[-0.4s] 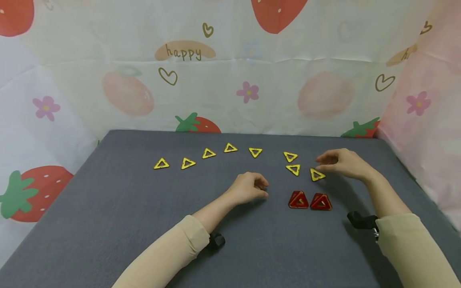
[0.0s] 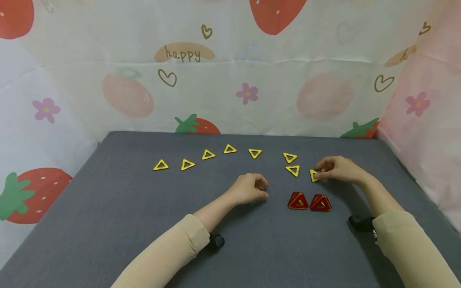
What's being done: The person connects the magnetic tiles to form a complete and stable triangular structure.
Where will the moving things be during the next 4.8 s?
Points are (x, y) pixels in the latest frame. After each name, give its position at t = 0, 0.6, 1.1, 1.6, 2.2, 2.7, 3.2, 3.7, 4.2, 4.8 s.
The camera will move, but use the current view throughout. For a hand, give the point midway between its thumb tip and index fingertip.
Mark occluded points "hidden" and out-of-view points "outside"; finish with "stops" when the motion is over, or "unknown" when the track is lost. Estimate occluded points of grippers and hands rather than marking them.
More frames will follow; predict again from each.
left hand: (264, 188) (279, 170) (289, 164) (291, 166) (290, 168) (289, 169) (289, 169) (279, 170) (289, 168) (286, 166)

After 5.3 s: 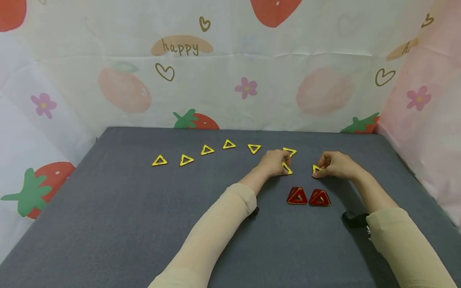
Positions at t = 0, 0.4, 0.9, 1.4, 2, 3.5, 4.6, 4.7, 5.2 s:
yellow and red triangular magnetic tile: (285, 170) (266, 174) (235, 198) (232, 203) stops
yellow and red triangular magnetic tile: (316, 170) (317, 169) (316, 169) (316, 169) (317, 169) (256, 180) (241, 197) stops
left hand: (282, 167) (263, 168) (235, 188) (233, 193) (230, 197) stops
right hand: (306, 169) (307, 170) (306, 170) (306, 170) (306, 169) (252, 175) (237, 191) (236, 191) (233, 194)

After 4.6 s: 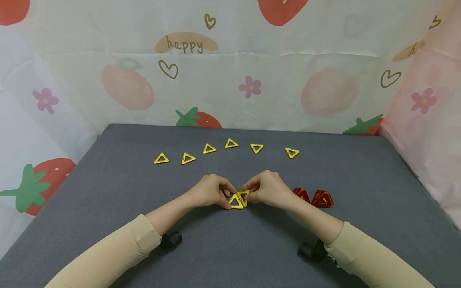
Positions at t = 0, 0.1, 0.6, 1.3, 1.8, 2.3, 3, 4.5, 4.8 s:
left hand: (231, 197) (231, 197) (231, 197) (231, 197) (231, 198) (231, 196) (184, 157) (165, 156) (164, 156)

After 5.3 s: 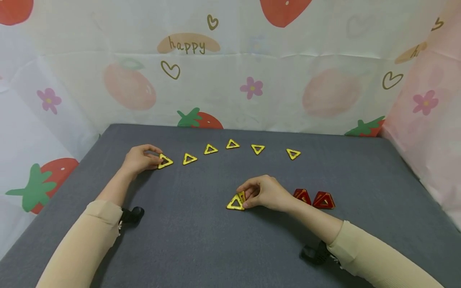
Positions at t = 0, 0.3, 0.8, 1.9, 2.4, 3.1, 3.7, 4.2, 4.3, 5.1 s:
yellow and red triangular magnetic tile: (164, 162) (174, 161) (200, 171) (230, 197) (232, 198) stops
left hand: (165, 155) (174, 156) (199, 167) (227, 190) (229, 194) (231, 198) (230, 199) (230, 199) (230, 199) (198, 160)

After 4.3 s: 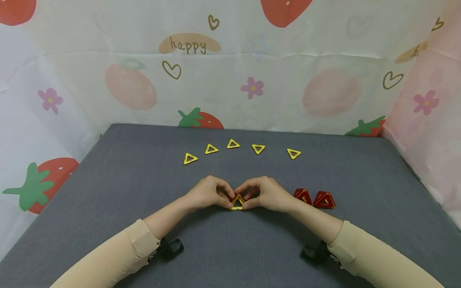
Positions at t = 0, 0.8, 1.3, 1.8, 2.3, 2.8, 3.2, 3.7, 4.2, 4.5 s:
yellow and red triangular magnetic tile: (190, 159) (190, 159) (190, 159) (190, 159) (190, 160) (189, 160) (187, 160) (198, 162) (213, 175) (223, 192)
left hand: (231, 198) (199, 159) (186, 150) (189, 155) (189, 157) (188, 157) (186, 156) (197, 161) (212, 174) (221, 185)

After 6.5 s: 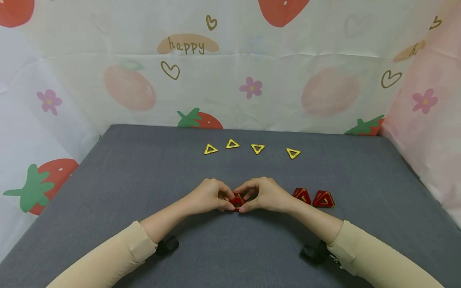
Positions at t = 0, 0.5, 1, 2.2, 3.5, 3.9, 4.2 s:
yellow and red triangular magnetic tile: (236, 207) (237, 208) (237, 207) (257, 207) (332, 228) stops
yellow and red triangular magnetic tile: (241, 200) (242, 200) (241, 200) (261, 199) (338, 221) stops
yellow and red triangular magnetic tile: (233, 199) (233, 200) (233, 199) (253, 199) (329, 219) stops
yellow and red triangular magnetic tile: (236, 202) (237, 203) (237, 202) (257, 202) (333, 223) stops
left hand: (232, 202) (231, 203) (231, 202) (249, 201) (318, 219) stops
right hand: (233, 198) (233, 198) (233, 197) (251, 197) (324, 215) stops

